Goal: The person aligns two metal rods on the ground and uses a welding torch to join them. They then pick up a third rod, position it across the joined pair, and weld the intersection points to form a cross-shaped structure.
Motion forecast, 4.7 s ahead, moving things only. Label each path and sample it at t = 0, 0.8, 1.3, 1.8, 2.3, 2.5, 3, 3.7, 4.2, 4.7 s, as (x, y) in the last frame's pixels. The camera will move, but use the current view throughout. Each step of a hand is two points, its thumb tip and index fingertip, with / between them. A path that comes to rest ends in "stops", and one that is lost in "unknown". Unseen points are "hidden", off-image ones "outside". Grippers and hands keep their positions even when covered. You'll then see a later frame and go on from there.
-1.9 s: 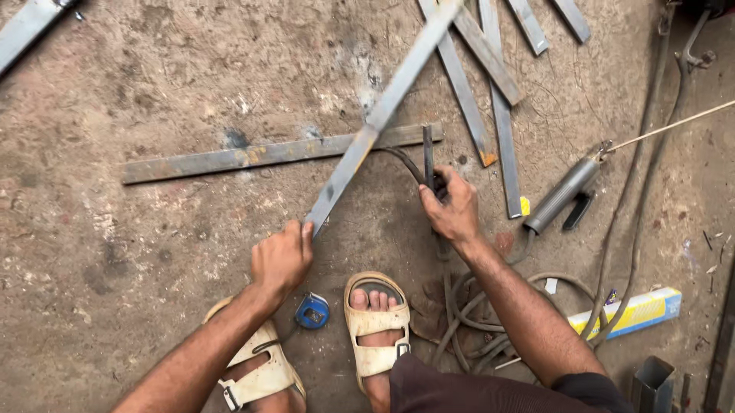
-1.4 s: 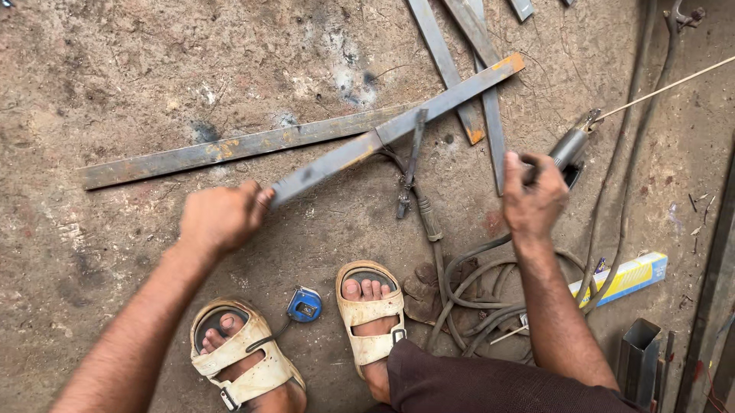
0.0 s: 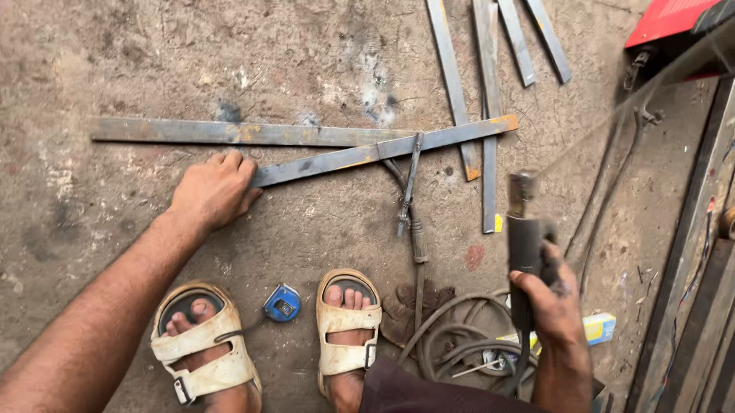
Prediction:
welding electrode holder with rod: (526, 264) (504, 322) (484, 312) (457, 306) (452, 300) (452, 301) (445, 296) (438, 294) stops
right hand: (518, 275)/(528, 245) (519, 324)/(502, 302) (514, 318)/(494, 302) (496, 310)/(485, 305) (507, 314)/(490, 302) (503, 313)/(489, 298) (500, 311)/(485, 295) (499, 311)/(486, 291) stops

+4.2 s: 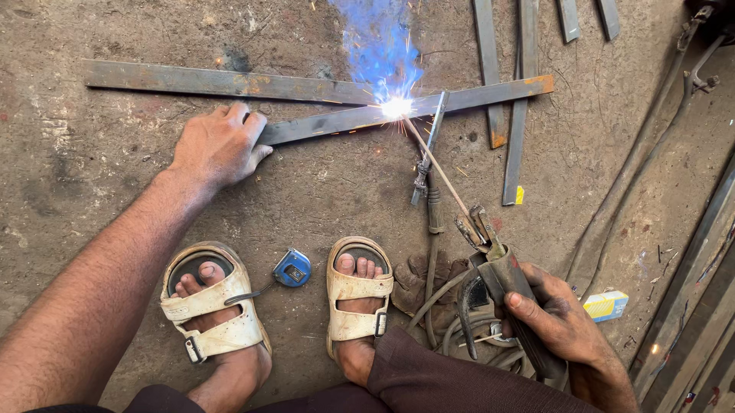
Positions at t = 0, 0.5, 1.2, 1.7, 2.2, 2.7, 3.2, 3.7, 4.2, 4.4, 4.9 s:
welding electrode holder with rod: (512, 298) (513, 297) (513, 299) (513, 298) (513, 299) (524, 299) (517, 305) (513, 306) (516, 307) (531, 309) (520, 311)
left hand: (269, 155)/(254, 129) (271, 156)/(254, 129) (270, 155)/(255, 129) (270, 156)/(254, 128) (270, 157)/(256, 129) (268, 152)/(252, 125) (256, 149)/(255, 127) (266, 148)/(255, 133) (259, 150)/(254, 125) (265, 159)/(249, 132) (249, 168)/(251, 149)
right hand: (511, 296)/(496, 275) (512, 299)/(499, 270) (512, 299)/(496, 270) (509, 298)/(494, 278) (508, 297)/(492, 281) (520, 301)/(503, 274) (513, 306)/(499, 279) (510, 308)/(498, 276) (515, 309)/(500, 281) (526, 308)/(508, 287) (517, 313)/(506, 283)

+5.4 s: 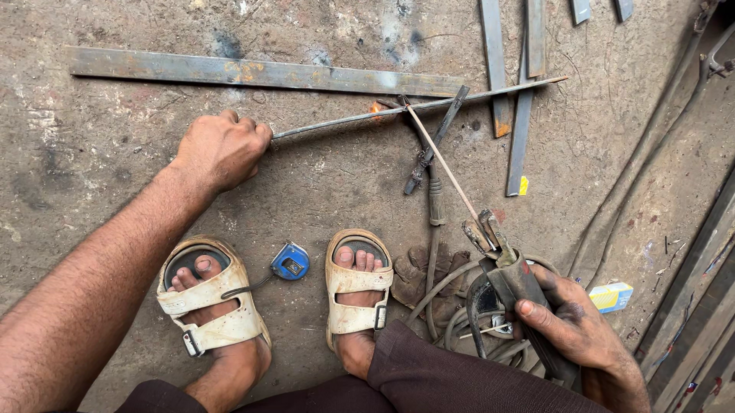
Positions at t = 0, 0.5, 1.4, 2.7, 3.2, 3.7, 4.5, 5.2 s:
long flat steel bar with a welded middle joint: (404, 109) (409, 103) (343, 70) (388, 105) (383, 95) (388, 93) (393, 86) (387, 86)
welding electrode holder with rod: (526, 303) (598, 201) (582, 195) stops
short flat steel strip: (580, 9) hidden hidden outside (416, 120) (363, 134) (522, 161) (516, 161)
left hand: (249, 160)/(251, 137) (258, 158)/(256, 136) (232, 137)/(204, 139) (234, 144)/(231, 130) (238, 134)/(225, 128) (238, 137)/(223, 129) (258, 132)/(237, 123) (247, 134)/(231, 128)
right hand: (522, 304)/(509, 275) (578, 212)/(617, 204) (595, 276)/(601, 280) outside (415, 174)/(418, 185) (363, 176)/(377, 178) (500, 181)/(494, 195) (574, 175)/(587, 181)

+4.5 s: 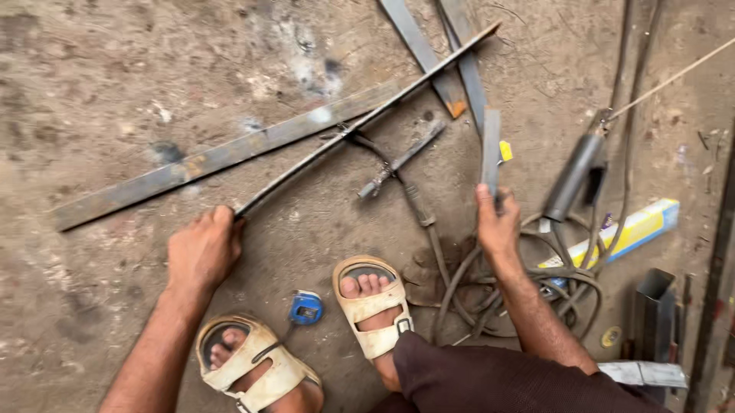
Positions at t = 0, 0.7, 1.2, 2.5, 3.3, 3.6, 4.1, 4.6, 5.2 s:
welding electrode holder with rod: (574, 174) (572, 168) (566, 175) (624, 167) (577, 293) (541, 283) (534, 278) stops
metal ground hook on welding cable: (403, 158) (403, 158) (396, 151) (384, 159) stops
left hand: (243, 218)/(225, 219) (237, 223)/(222, 223) (234, 227)/(220, 226) (233, 233)/(231, 221) (227, 233)/(224, 220) (227, 233)/(225, 219) (229, 228)/(227, 217) stops
right hand: (483, 180)/(485, 192) (568, 143)/(585, 143) (400, 131)/(419, 121) (612, 165)/(607, 166) (574, 323)/(567, 262) (544, 306)/(538, 257) (532, 299)/(528, 250) stops

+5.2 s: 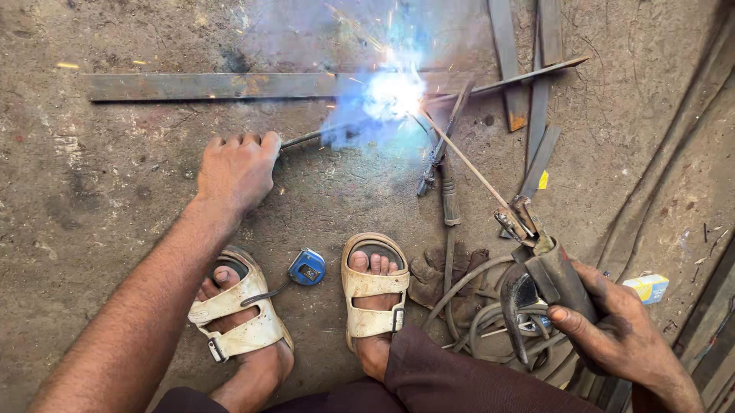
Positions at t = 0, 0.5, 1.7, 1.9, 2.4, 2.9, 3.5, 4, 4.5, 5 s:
welding electrode holder with rod: (562, 289) (563, 302) (608, 274) (642, 216) (610, 192) (601, 197) (565, 174) (575, 190) stops
left hand: (259, 160)/(264, 149) (259, 163)/(262, 151) (263, 165)/(272, 127) (277, 177)/(260, 152) (281, 165)/(262, 148) (264, 168)/(264, 159) (277, 163)/(261, 133) (275, 163)/(259, 131) (275, 167)/(260, 136) (287, 158)/(271, 131)
right hand: (557, 314)/(559, 265) (558, 327)/(563, 281) (586, 290)/(601, 257) (618, 225)/(641, 219) (594, 197)/(625, 196) (461, 147)/(469, 147) (539, 171)/(577, 175) (443, 143)/(457, 150) (448, 142)/(463, 149) (516, 195)/(537, 191)

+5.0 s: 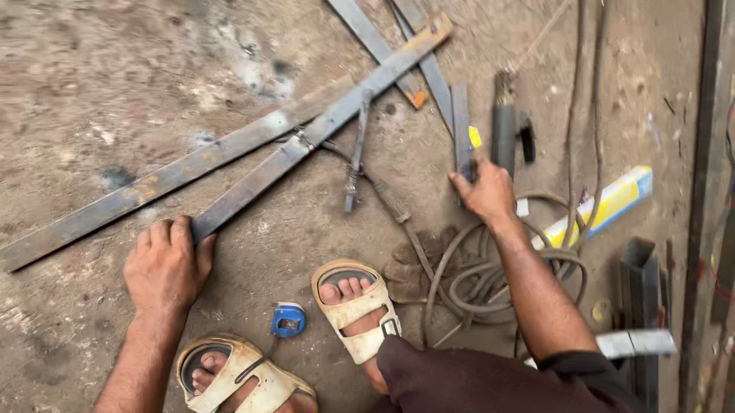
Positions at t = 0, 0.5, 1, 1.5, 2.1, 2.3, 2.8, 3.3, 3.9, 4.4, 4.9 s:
long flat steel bar with a welded middle joint: (303, 143) (301, 147) (311, 148) (311, 147) (308, 151) (309, 151) (317, 148) (314, 150) stops
welding electrode holder with rod: (504, 135) (504, 135) (504, 135) (507, 132) (493, 283) (493, 282) (482, 285) (470, 284) stops
short flat steel strip: (463, 140) (316, 183) (347, 220) (358, 230) stops
right hand: (453, 177)/(474, 165) (333, 198)/(350, 185) (365, 236)/(387, 218) (495, 146)/(530, 135) (507, 282)/(486, 264) (495, 286)/(483, 266) (483, 279)/(472, 260) (468, 280)/(460, 267) (469, 287)/(459, 264) stops

